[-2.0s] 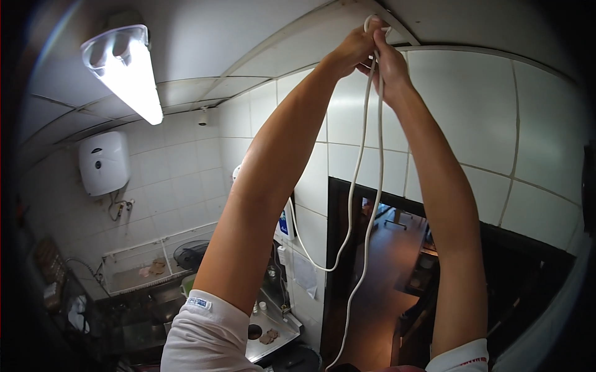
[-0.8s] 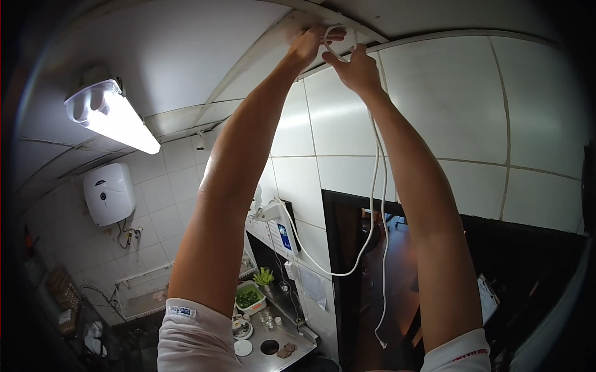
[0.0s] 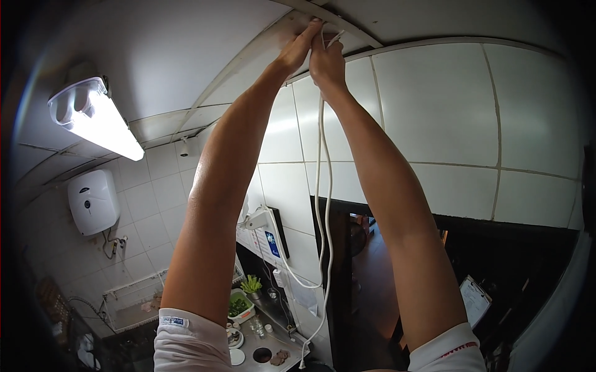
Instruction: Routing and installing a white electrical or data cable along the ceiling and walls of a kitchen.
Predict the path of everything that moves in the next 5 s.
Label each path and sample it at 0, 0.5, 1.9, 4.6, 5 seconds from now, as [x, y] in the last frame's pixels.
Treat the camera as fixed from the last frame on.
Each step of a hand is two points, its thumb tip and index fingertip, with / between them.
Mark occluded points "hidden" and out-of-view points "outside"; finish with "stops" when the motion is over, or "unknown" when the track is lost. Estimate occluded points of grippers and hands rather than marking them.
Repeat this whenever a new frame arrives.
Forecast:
white electrical cable: [326, 158] [336, 160] [375, 181] [475, 218] [440, 144]
left hand: [318, 21]/[326, 29] [321, 19]/[327, 29] [322, 23]/[338, 42] [359, 22]/[341, 28] [371, 31]/[358, 27]
right hand: [313, 32]/[324, 46] [323, 30]/[326, 45] [363, 49]/[375, 50] [454, 88]/[456, 70] [388, 36]/[379, 27]

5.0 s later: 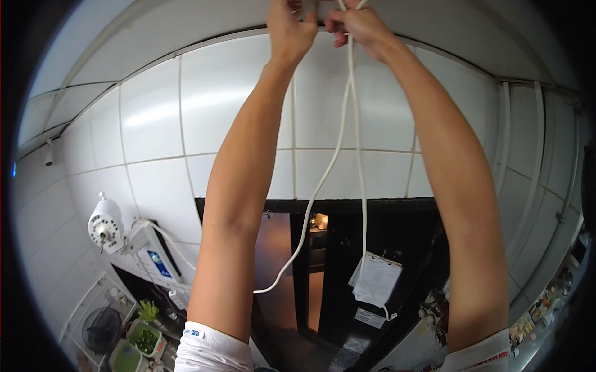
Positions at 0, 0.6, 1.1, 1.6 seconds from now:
white electrical cable: [356, 130] [345, 129] [330, 155] [399, 210]
left hand: [318, 4]/outside [330, 18]/outside [309, 11]/outside [300, 11]/outside
right hand: [332, 14]/[321, 4] [338, 11]/outside [333, 15]/outside [372, 155]/[389, 149]

